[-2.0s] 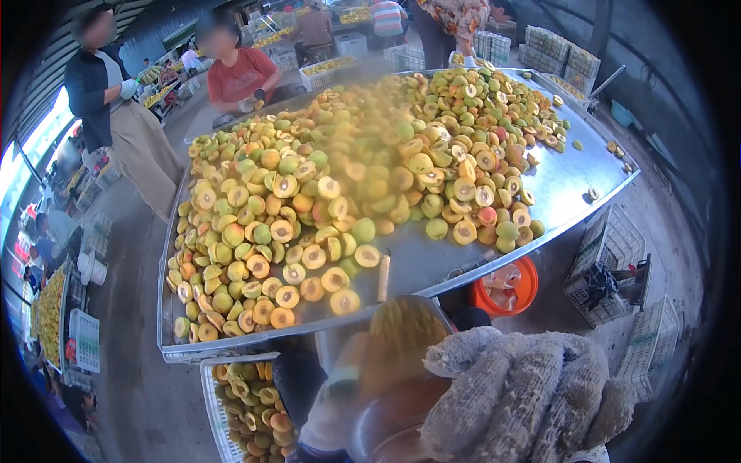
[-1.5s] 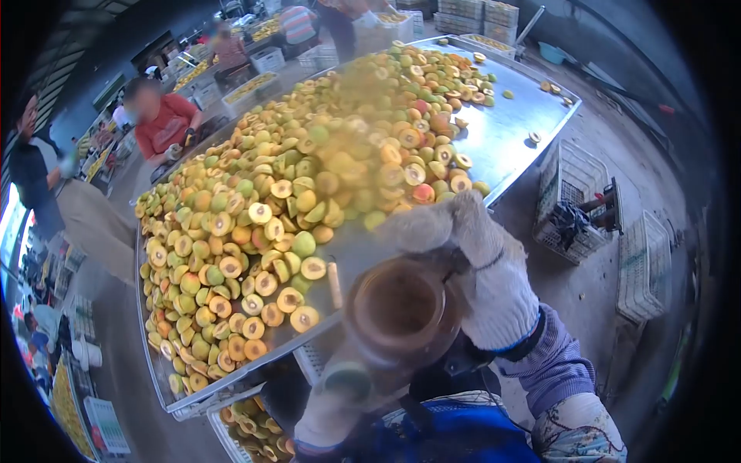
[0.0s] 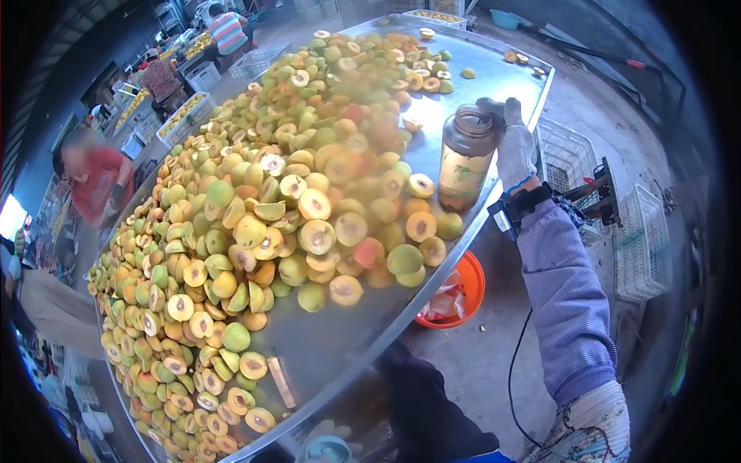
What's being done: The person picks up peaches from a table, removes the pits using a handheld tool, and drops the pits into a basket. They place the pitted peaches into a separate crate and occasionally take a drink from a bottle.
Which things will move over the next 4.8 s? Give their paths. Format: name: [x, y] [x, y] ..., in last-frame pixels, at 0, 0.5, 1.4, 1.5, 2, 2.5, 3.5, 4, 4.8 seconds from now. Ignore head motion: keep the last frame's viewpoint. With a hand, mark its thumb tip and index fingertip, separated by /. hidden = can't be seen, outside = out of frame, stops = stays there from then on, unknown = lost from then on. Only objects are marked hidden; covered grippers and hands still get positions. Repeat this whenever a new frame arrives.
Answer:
teal bottle cap: [328, 450] [329, 458] [484, 118] [482, 104] [482, 117] stops
wooden-handled loop pitting tool: [281, 382] [281, 382] [281, 382] [281, 382] [281, 382] [271, 375] [330, 448] outside outside
yellow peach half: [252, 366] [252, 366] [252, 366] [252, 366] [252, 366] [252, 366] [264, 396] outside outside
left hand: [327, 461]/[329, 425] outside/[330, 429] [303, 457]/[305, 423] [297, 455]/[300, 424] [285, 406]/[264, 382] [284, 395]/[265, 379] [265, 402]/[249, 383] outside outside
right hand: [510, 100]/[483, 103] [497, 195]/[492, 185] [473, 143]/[492, 110] [473, 124]/[492, 94] [485, 109]/[503, 94] [356, 411]/[347, 399] [321, 462]/[315, 450] outside outside

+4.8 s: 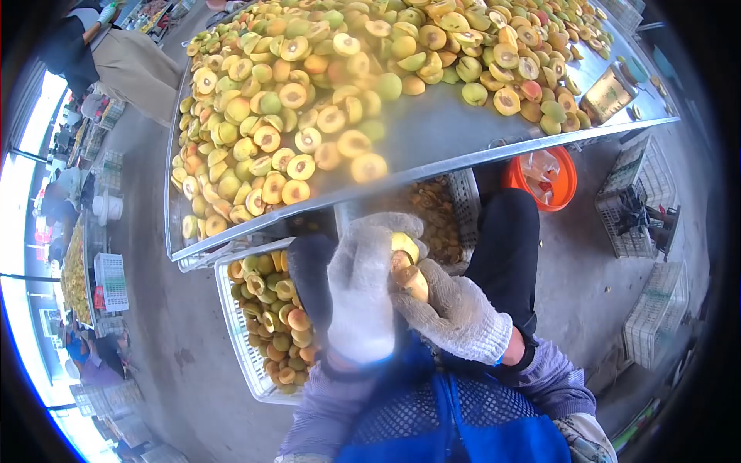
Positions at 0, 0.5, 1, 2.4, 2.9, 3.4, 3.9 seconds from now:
wooden-handled loop pitting tool: [411, 279] [430, 274] hidden [456, 230] [463, 226] [443, 232] [435, 196]
yellow peach half: [402, 249] [422, 247] hidden hidden hidden hidden hidden
yellow peach half: [369, 169] [369, 169] [369, 169] [369, 169] [369, 169] [369, 169] [387, 161]
left hand: [386, 237]/[405, 224] [416, 235]/[427, 217] [445, 263]/[446, 239] [443, 287]/[442, 280] [431, 225]/[434, 218] [372, 176]/[359, 168] [389, 162]/[388, 148]
right hand: [399, 304]/[405, 275] [412, 301]/[397, 303] [432, 303]/[406, 322] [446, 252]/[452, 259] [450, 249]/[452, 258] [432, 255]/[437, 259] [422, 231]/[424, 236]

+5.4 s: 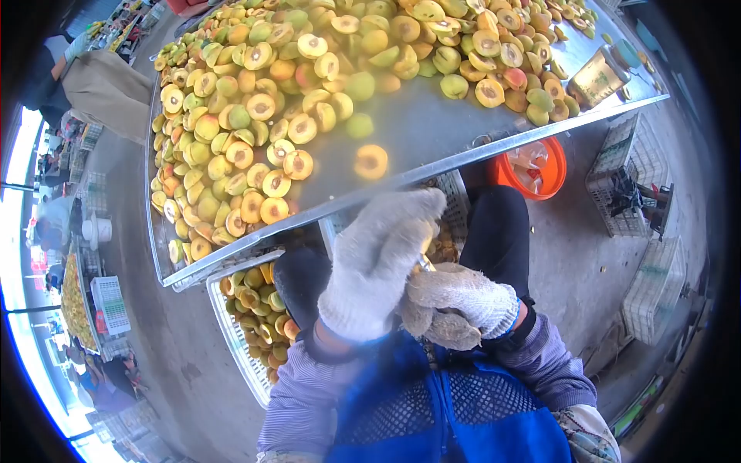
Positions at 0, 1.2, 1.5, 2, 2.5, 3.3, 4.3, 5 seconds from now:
wooden-handled loop pitting tool: [421, 269] [422, 255] [424, 247] [411, 241] [394, 280] [346, 283] [352, 257] [369, 247]
yellow peach half: [370, 161] [370, 161] [379, 155] [384, 206] [336, 255] [229, 306] [179, 285] hidden
left hand: [433, 239]/[431, 203] [294, 244]/[286, 227] [384, 161]/[363, 140] [368, 197]/[385, 182] [340, 223]/[366, 209] [257, 283]/[250, 268] [213, 266]/[204, 256] [241, 215]/[228, 197]
right hand: [417, 285]/[405, 314] [429, 270]/[425, 302] [411, 268]/[414, 288] [393, 260]/[396, 258] [379, 296]/[379, 291] [337, 293]/[350, 305] [341, 271]/[352, 280] [356, 261]/[365, 265]

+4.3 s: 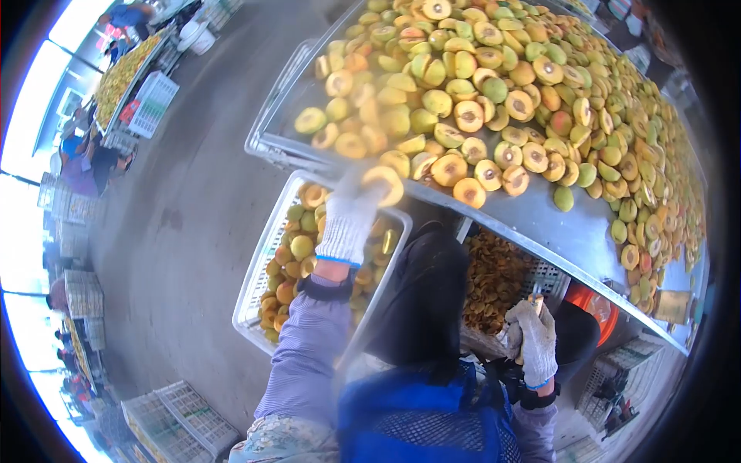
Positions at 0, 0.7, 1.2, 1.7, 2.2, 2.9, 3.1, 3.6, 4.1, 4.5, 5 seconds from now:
wooden-handled loop pitting tool: [537, 303] [543, 303] [544, 310] [543, 319] [559, 354] [552, 347] [553, 338] [558, 318] [564, 343] [566, 365] [564, 353]
orange-yellow peach half: [449, 170] [455, 168] [499, 187] [549, 297] [572, 329] hidden hidden hidden hidden hidden hidden
orange-yellow peach half: [469, 193] [469, 193] [469, 193] [469, 193] [469, 193] [469, 193] [479, 196] [551, 281] [585, 321] [593, 347] hidden
left hand: [385, 186]/[378, 166] [455, 173]/[452, 143] [514, 185]/[504, 171] [578, 298]/[570, 275] [586, 338]/[600, 318] [480, 218]/[469, 198] [494, 204]/[476, 181] [574, 250]/[565, 261] [616, 305]/[592, 311] [617, 332]/[606, 327] [545, 281]/[538, 268]
right hand: [521, 306]/[515, 318] [530, 306]/[525, 311] [536, 315]/[526, 315] [535, 332]/[531, 321] [550, 368]/[530, 377] [546, 366]/[533, 371] [547, 354]/[531, 354] [554, 330]/[542, 319] [559, 354]/[540, 350] [566, 376]/[541, 382] [562, 371]/[546, 378]

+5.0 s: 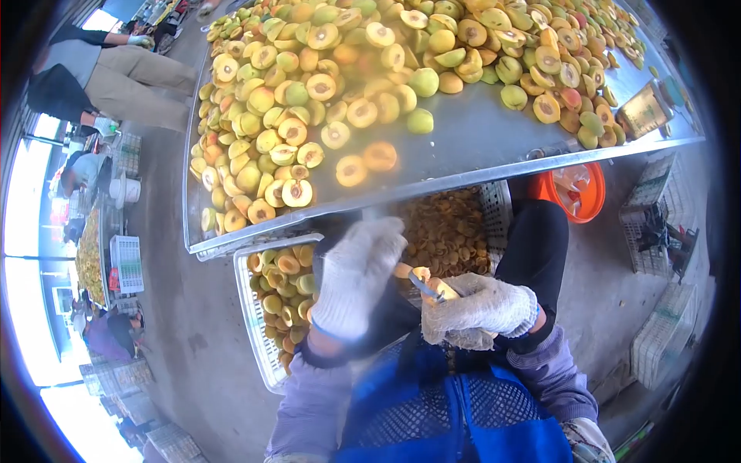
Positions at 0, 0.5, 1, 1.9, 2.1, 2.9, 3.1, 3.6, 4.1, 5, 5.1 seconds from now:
wooden-handled loop pitting tool: [434, 291] [432, 265] [427, 254] [453, 277] [461, 276] [457, 290] [456, 290] [461, 285] [471, 282] [472, 294] [483, 281]
yellow peach half: [351, 170] [351, 170] [377, 197] [445, 244] [449, 247] [467, 260] [471, 263] [476, 258] [489, 249] [475, 245] [438, 234]
left hand: [367, 234]/[366, 223] [352, 176]/[328, 159] [365, 178]/[370, 166] [451, 251]/[449, 208] [461, 255]/[466, 208] [477, 251]/[471, 230] [475, 238]/[479, 231] [486, 228]/[484, 231] [496, 227]/[488, 226] [468, 209]/[475, 207] [428, 225]/[419, 204]
right hand: [434, 314]/[431, 326] [418, 289]/[421, 291] [415, 274]/[419, 271] [434, 300]/[422, 306] [442, 300]/[435, 311] [454, 305]/[436, 327] [460, 303]/[438, 327] [459, 296]/[436, 307] [472, 297]/[459, 311] [489, 306]/[466, 304] [485, 299]/[466, 297]

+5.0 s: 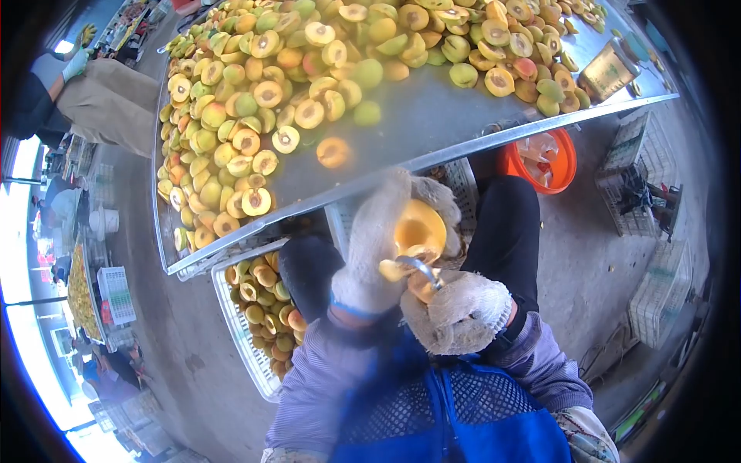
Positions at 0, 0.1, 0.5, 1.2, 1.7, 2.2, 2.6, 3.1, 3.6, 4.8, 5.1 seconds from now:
wooden-handled loop pitting tool: [424, 281] [437, 267] [408, 243] [410, 254] [406, 272] [435, 241] [398, 276] [403, 277] [421, 293] [443, 270] [446, 280]
yellow peach half: [419, 230] [380, 224] hidden hidden hidden hidden hidden hidden hidden hidden hidden
orange peach half: [333, 152] [333, 152] [333, 152] [353, 207] [388, 242] [382, 265] [362, 255] [376, 260] [398, 277] hidden hidden
left hand: [401, 194]/[414, 191] [367, 216]/[358, 196] [324, 164]/[301, 153] [346, 195]/[354, 173] [352, 229]/[378, 202] [385, 256]/[384, 221] [347, 242]/[354, 205] [378, 252]/[373, 218] [390, 282]/[390, 238] [446, 225]/[441, 215] [462, 236]/[460, 226]
right hand: [444, 292]/[418, 292] [441, 285]/[420, 285] [397, 260]/[405, 266] [399, 272]/[408, 265] [388, 292]/[392, 276] [407, 269]/[402, 257] [380, 301]/[391, 289] [384, 297]/[398, 286] [404, 322]/[395, 329] [441, 295]/[412, 305] [450, 297]/[431, 318]

